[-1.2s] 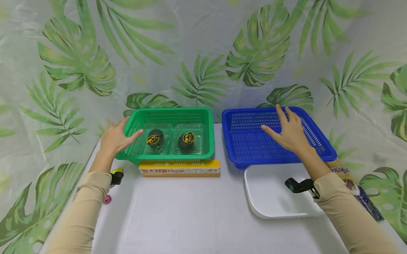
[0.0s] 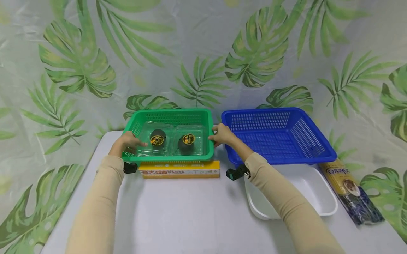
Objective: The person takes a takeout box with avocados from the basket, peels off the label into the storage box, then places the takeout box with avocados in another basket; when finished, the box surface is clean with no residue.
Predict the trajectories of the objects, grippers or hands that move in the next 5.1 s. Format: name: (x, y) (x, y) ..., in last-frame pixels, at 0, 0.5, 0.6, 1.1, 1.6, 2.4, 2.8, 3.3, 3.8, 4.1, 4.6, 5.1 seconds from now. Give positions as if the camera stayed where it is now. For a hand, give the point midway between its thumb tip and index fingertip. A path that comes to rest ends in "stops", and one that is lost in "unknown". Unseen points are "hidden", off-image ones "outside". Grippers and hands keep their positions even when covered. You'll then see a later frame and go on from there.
clear plastic takeout box with avocado: (155, 140) (148, 124) (146, 122) (171, 143) (202, 181) (205, 208) (205, 206) stops
round black and yellow label: (156, 140) (151, 122) (149, 121) (174, 143) (205, 181) (208, 207) stops
left hand: (146, 142) (140, 126) (136, 126) (158, 150) (190, 181) (191, 211) (192, 191) (195, 183) stops
right hand: (212, 134) (212, 134) (212, 134) (212, 134) (212, 136) (213, 135) (215, 140) (213, 179) (210, 195) (210, 202) (209, 201) (216, 200)

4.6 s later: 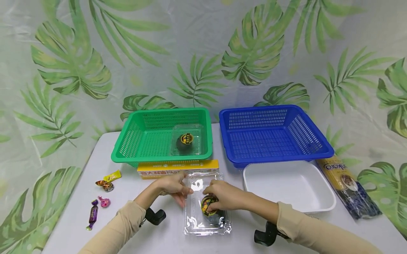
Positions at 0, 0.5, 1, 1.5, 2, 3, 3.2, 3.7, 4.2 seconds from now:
round black and yellow label: (209, 205) (209, 205) (209, 205) (209, 206) (208, 213) (279, 184) (280, 177) stops
right hand: (209, 201) (215, 200) (218, 195) (216, 198) (217, 204) (287, 183) (288, 182) (291, 180) (317, 132)

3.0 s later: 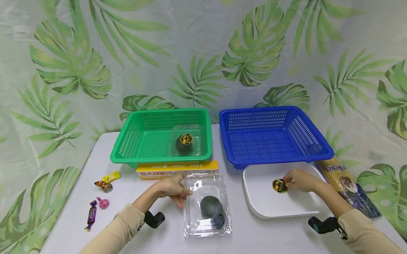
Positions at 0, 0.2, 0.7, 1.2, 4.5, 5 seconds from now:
clear plastic takeout box with avocado: (207, 207) (207, 207) (207, 207) (210, 207) (282, 137) (282, 137)
left hand: (194, 185) (193, 186) (193, 191) (198, 190) (205, 111) (129, 128)
right hand: (287, 184) (288, 183) (291, 181) (317, 133) unknown

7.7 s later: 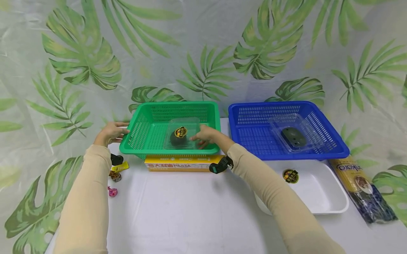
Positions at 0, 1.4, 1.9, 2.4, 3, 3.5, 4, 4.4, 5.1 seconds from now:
clear plastic takeout box with avocado: (181, 134) (189, 178) (192, 199) stops
round black and yellow label: (181, 132) (188, 174) (192, 194) stops
left hand: (134, 127) (134, 128) (134, 129) (144, 134) (184, 181) stops
right hand: (198, 132) (209, 176) (212, 194) (212, 186) (191, 186) (191, 189) (189, 188) (195, 187) (196, 184)

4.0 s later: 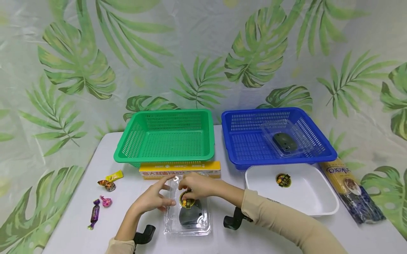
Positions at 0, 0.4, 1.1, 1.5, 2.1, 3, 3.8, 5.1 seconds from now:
right hand: (184, 194) (189, 193) (191, 190) (191, 185) (182, 204) (184, 201) (187, 209) (198, 211)

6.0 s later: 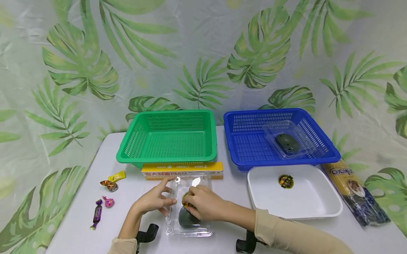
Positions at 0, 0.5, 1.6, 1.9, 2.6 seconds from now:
round black and yellow label: (186, 202) (187, 196) (187, 198) (188, 192) hidden
right hand: (189, 205) (193, 205) (193, 200) (199, 184) (269, 179)

